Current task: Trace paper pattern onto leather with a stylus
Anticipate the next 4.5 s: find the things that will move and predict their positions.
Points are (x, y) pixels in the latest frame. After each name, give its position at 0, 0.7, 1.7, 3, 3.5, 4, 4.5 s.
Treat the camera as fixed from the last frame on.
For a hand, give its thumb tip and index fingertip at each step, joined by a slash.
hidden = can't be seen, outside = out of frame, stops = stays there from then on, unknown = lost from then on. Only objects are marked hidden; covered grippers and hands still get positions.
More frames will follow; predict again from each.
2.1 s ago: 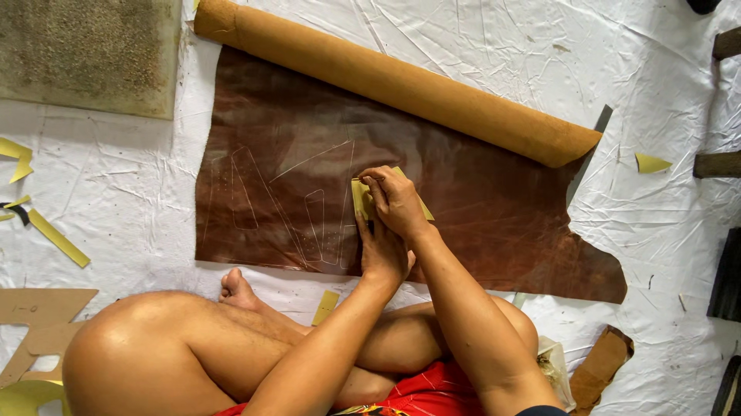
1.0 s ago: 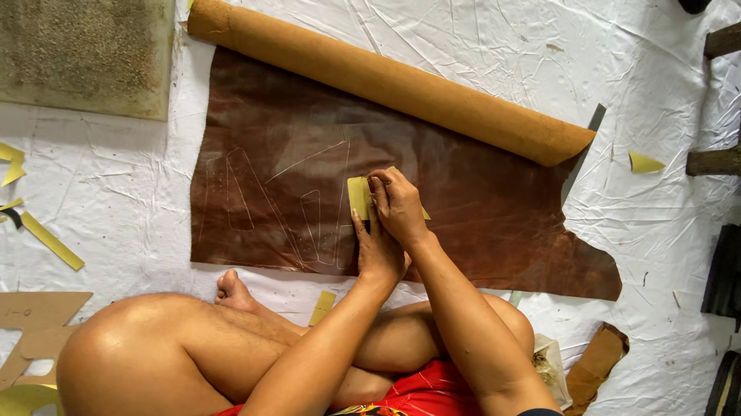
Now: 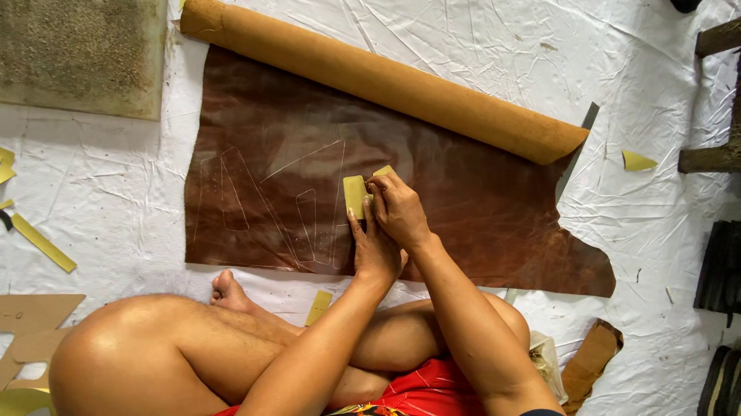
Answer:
thin metal stylus: hidden (381, 192) (386, 185) (386, 186) (386, 187) (382, 174) (382, 174)
right hand: (372, 185)/(367, 185) (379, 194)/(379, 196) (391, 181)/(387, 184) (392, 180)/(389, 184) (391, 177)/(388, 181) (388, 169)/(382, 171) (389, 167)/(383, 170)

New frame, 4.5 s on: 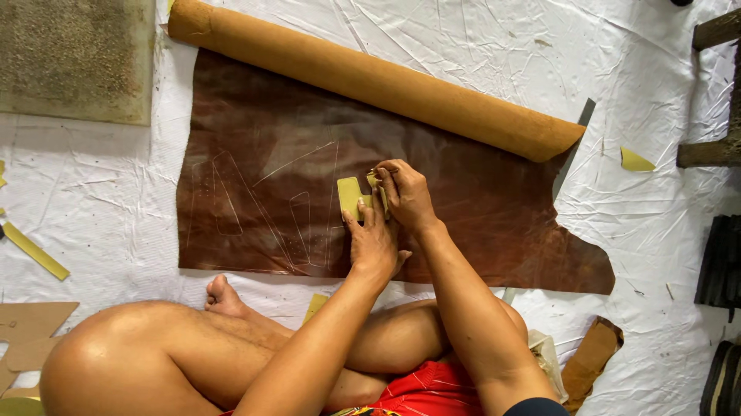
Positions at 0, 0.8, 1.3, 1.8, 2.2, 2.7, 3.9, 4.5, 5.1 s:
large notched yellow paper pattern: (367, 199) (369, 198) (370, 194) (373, 196) (377, 199) (379, 199) (391, 202) stops
thin metal stylus: (375, 174) (385, 171) (392, 169) (400, 180) (415, 202) (425, 215) (425, 214) (426, 216) (370, 231)
left hand: (409, 256)/(391, 212) (408, 258)/(395, 210) (404, 259)/(398, 209) (394, 244)/(398, 214) (398, 262)/(405, 212) (402, 248)/(403, 212) (366, 203)/(397, 211) (373, 203)/(407, 214) (373, 203)/(409, 218)
right hand: (382, 168)/(377, 170) (391, 167)/(384, 170) (399, 165)/(393, 166) (406, 180)/(401, 181) (417, 202)/(416, 204) (429, 217)/(426, 217) (427, 214)/(423, 213) (429, 216)/(425, 214) (370, 236)/(369, 233)

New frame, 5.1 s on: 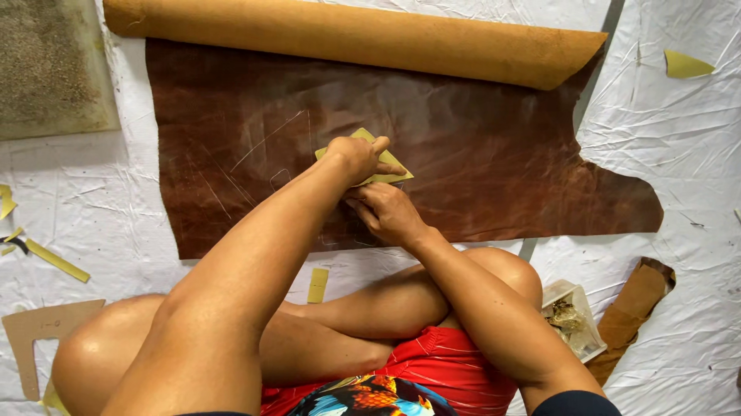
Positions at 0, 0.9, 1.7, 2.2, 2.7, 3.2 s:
thin metal stylus: (347, 196) hidden (402, 173) (410, 172) (416, 171) (416, 170)
right hand: (348, 202)/(347, 199) (346, 199)/(347, 198) (401, 180)/(400, 176) (412, 174)/(411, 172) (418, 171)/(417, 169) (416, 172)/(417, 169)

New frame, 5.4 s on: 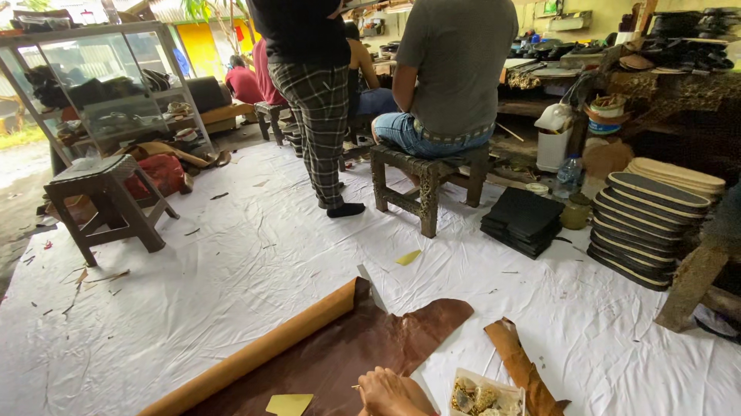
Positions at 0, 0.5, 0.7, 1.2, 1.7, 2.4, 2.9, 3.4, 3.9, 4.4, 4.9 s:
large notched yellow paper pattern: (289, 406) (289, 406) (289, 406) outside outside outside stops
thin metal stylus: (358, 385) (358, 393) (359, 396) (314, 398) hidden hidden hidden hidden hidden (274, 404) (277, 409)
partly rolled brown leather hide: (318, 370) (318, 370) (318, 370) (318, 370) (318, 370) (318, 370) (314, 400) (310, 401) (286, 405) stops
right hand: (356, 389)/(367, 389) (364, 389)/(375, 392) (356, 403)/(366, 401) (309, 409)/(315, 403) outside outside outside outside outside (271, 410)/(270, 403) (277, 407)/(272, 394)

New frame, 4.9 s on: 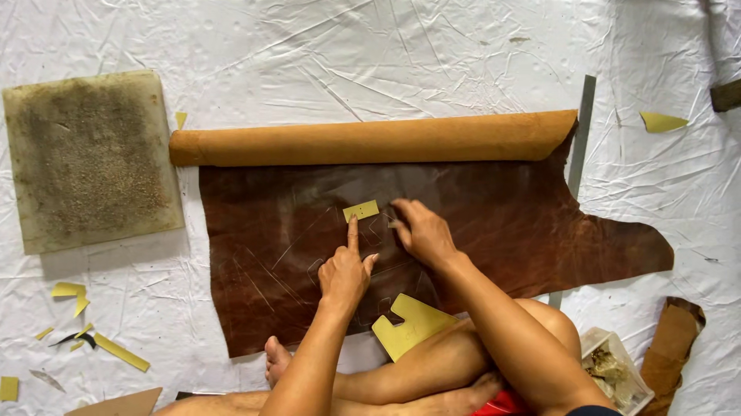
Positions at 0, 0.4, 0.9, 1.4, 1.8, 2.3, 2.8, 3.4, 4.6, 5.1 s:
thin metal stylus: (393, 224) (388, 246) (388, 244) (394, 235) (390, 239) (389, 239) (388, 238) (423, 189) (344, 204) (342, 204)
left hand: (376, 257)/(352, 215) (375, 257)/(353, 214) (381, 259)/(366, 215) (385, 254)/(363, 214) (385, 255)/(362, 215) (386, 254)/(363, 213) (387, 253)/(366, 211) (389, 250)/(365, 211) (388, 252)/(368, 218) (386, 254)/(369, 220)
right hand: (394, 223)/(392, 201) (384, 249)/(379, 208) (384, 249)/(378, 206) (390, 238)/(387, 196) (387, 243)/(379, 204) (389, 238)/(377, 204) (390, 240)/(375, 207) (429, 194)/(421, 190) (356, 202)/(346, 202) (355, 203)/(345, 202)

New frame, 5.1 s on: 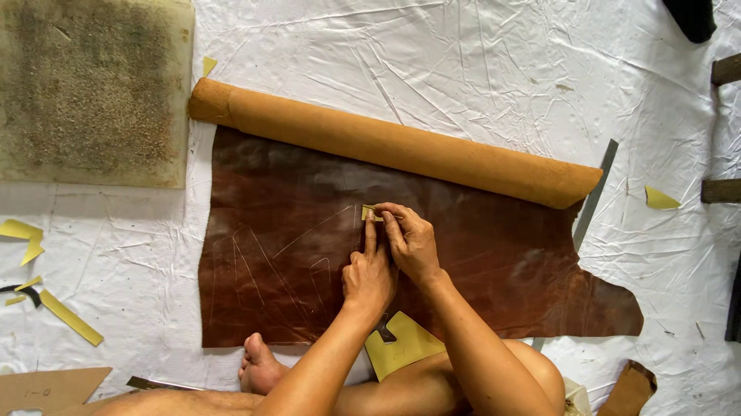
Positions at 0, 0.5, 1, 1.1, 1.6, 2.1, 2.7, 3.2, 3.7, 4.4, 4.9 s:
thin metal stylus: (373, 209) (373, 208) (377, 209) (377, 208) (395, 213) (404, 210) (403, 208) (403, 206) (386, 202) (405, 205) (411, 210)
left hand: (394, 268)/(383, 229) (395, 268)/(383, 230) (395, 267)/(383, 224) (395, 268)/(385, 225) (398, 267)/(384, 223) (395, 268)/(384, 223) (393, 266)/(383, 226) (387, 258)/(383, 225) (396, 270)/(382, 227) (393, 269)/(385, 220) (379, 242)/(382, 225)
right hand: (387, 212)/(376, 208) (387, 212)/(377, 209) (388, 211)/(379, 207) (388, 208)/(379, 205) (405, 212)/(396, 209) (403, 211)/(396, 212) (400, 214)/(396, 216) (399, 215)/(394, 216) (397, 203)/(385, 202) (412, 208)/(405, 208) (419, 209)/(412, 211)

